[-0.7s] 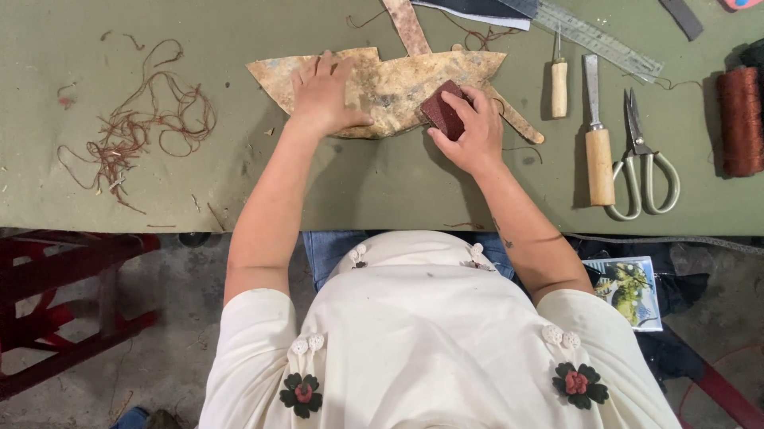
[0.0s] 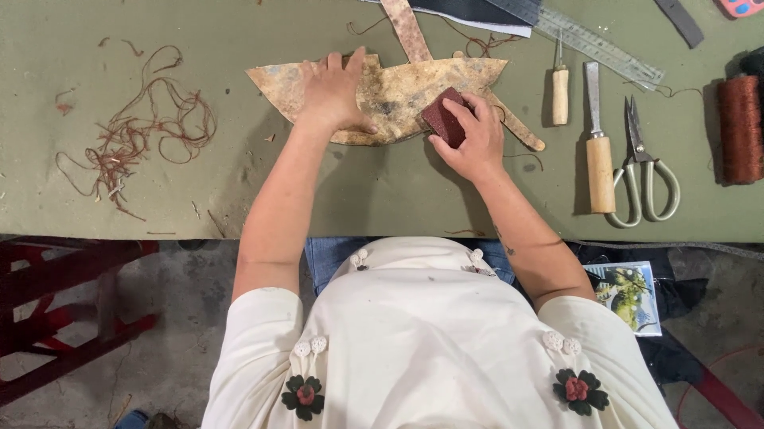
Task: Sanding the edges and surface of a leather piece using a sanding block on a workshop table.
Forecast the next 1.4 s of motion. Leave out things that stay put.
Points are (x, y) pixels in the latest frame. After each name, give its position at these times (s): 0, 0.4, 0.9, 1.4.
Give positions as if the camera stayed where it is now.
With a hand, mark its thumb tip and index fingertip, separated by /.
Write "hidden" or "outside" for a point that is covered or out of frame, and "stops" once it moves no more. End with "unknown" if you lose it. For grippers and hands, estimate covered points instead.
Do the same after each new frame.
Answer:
left hand: (377, 131)/(361, 46) (387, 136)/(388, 47) (388, 133)/(389, 40) (387, 126)/(373, 38)

